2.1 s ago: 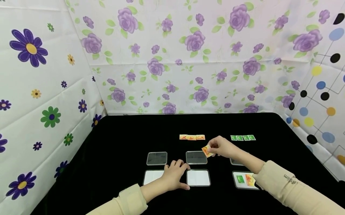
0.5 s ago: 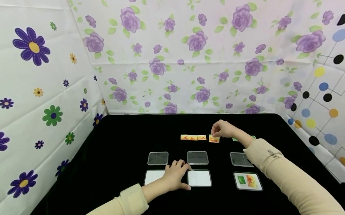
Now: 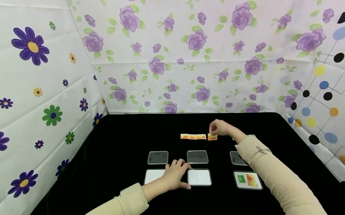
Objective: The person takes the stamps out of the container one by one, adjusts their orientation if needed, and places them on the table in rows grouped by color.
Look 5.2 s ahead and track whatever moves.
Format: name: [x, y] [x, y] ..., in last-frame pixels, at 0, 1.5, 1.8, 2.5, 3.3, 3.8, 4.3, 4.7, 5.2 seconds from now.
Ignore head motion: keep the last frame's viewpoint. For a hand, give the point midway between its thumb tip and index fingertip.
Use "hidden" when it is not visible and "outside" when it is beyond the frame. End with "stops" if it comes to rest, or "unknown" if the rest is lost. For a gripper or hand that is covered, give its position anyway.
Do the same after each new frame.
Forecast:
left hand: [189, 176] [189, 175] [188, 176] [189, 176] [189, 176] [188, 175] [189, 176] [191, 177] [202, 173]
right hand: [208, 134] [207, 133] [207, 133] [207, 134] [207, 134] [207, 133] [210, 132] [214, 132] [218, 132]

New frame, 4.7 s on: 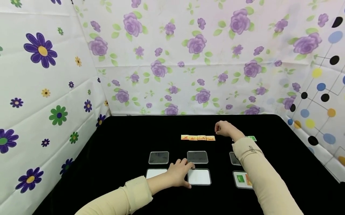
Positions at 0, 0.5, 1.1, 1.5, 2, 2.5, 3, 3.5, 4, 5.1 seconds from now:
left hand: [191, 176] [201, 172] [214, 173] [222, 174] [231, 171] [234, 170] [235, 171] [237, 174] stops
right hand: [213, 132] [218, 133] [223, 137] [226, 140] [236, 147] [244, 159] [248, 170] [247, 176] [248, 179] [248, 178]

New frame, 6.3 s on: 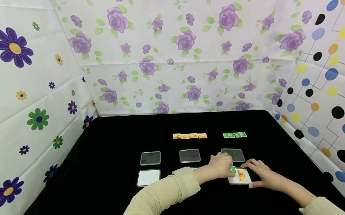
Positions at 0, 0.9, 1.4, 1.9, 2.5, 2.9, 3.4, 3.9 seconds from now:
green stamp: [232, 170] [225, 150] [222, 142] [222, 136] stops
left hand: [228, 170] [222, 151] [219, 142] [219, 137] stops

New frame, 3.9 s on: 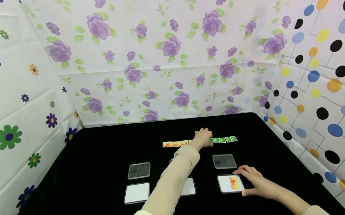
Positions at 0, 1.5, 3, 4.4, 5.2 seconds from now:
left hand: [209, 140] [211, 162] [220, 176] [228, 180] [229, 179]

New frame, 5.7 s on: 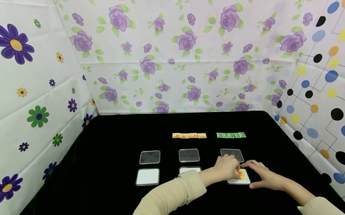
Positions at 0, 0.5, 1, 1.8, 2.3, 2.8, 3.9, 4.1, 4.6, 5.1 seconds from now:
orange and yellow stamp: [242, 174] [243, 175] [243, 175] [238, 169] [234, 156] [226, 150] [201, 136] [197, 136] [183, 130] [170, 129]
left hand: [236, 172] [236, 172] [234, 171] [230, 168] [226, 155] [219, 151] [196, 138] [192, 137] [178, 132] [166, 131]

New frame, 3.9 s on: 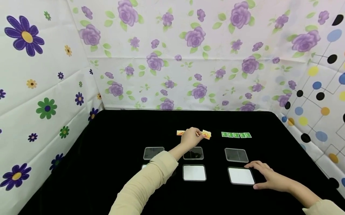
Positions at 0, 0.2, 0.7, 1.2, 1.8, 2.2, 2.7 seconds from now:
orange and yellow stamp: [206, 134] [202, 134] [187, 128] [175, 126] [169, 128] [170, 131] [171, 132]
left hand: [201, 136] [197, 135] [183, 130] [171, 128] [165, 130] [165, 132] [166, 134]

